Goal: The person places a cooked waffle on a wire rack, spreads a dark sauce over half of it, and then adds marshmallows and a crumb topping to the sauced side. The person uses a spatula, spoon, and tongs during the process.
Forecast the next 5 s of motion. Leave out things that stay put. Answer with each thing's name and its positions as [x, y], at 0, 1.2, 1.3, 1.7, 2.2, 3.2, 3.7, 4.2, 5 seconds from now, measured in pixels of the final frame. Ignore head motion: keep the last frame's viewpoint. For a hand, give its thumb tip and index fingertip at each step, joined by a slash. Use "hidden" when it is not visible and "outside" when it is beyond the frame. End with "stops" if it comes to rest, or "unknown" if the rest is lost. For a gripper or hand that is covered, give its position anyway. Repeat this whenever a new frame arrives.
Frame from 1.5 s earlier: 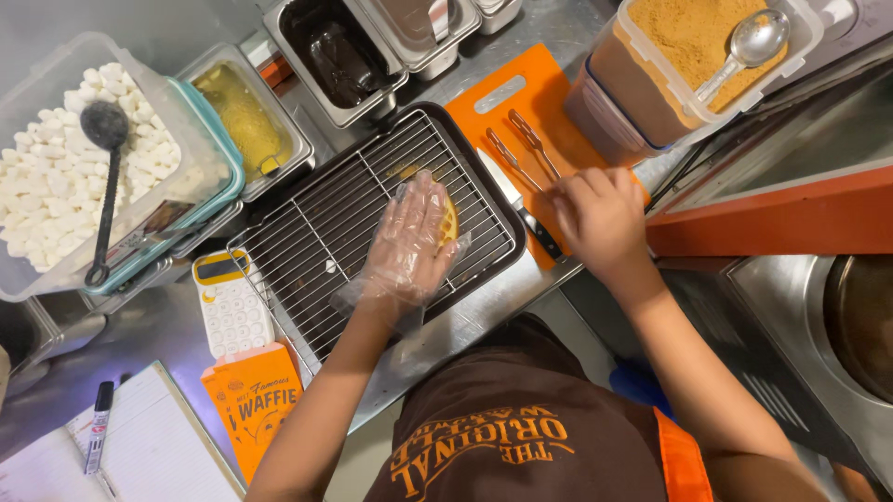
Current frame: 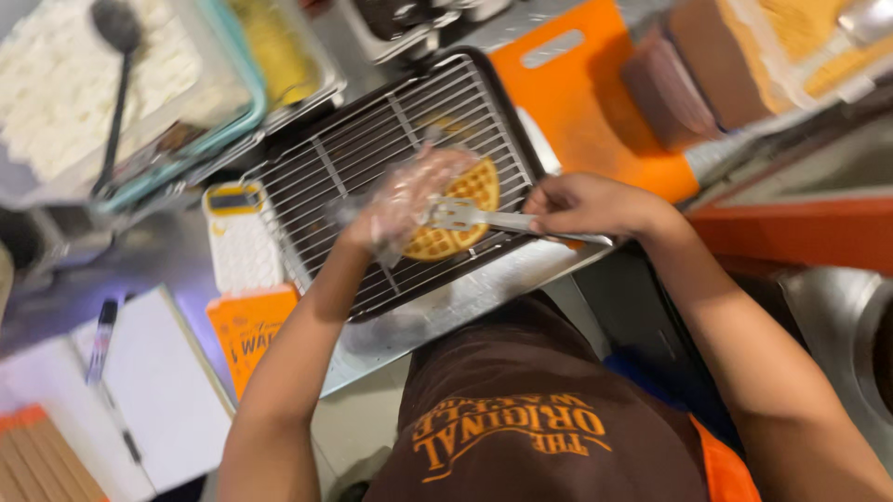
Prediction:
half-round waffle: [460, 216] [435, 210] [441, 207] [439, 214] [432, 218] [383, 236] [408, 226] [355, 216] hidden
metal tongs: [513, 222] [496, 235] [501, 234] [496, 243] [490, 247] [443, 256] [444, 264] [401, 258] [387, 224]
orange paper waffle sleeve: [254, 335] [189, 375] [185, 331] [249, 286] [261, 283] [171, 298] [264, 288] [270, 277] [229, 250]
left hand: [461, 212]/[483, 156] [262, 309]/[241, 310] [268, 309]/[253, 310] [348, 264]/[312, 266] [351, 250]/[315, 248] [288, 254]/[278, 256] [373, 256]/[363, 262] [327, 228]/[311, 213] [309, 190]/[298, 162]
right hand: [538, 228]/[541, 228] [521, 251]/[519, 254] [523, 251]/[524, 256] [522, 263]/[519, 262] [515, 267]/[511, 263] [471, 273]/[470, 266] [465, 281]/[468, 281] [397, 265]/[405, 253] [396, 229]/[410, 234]

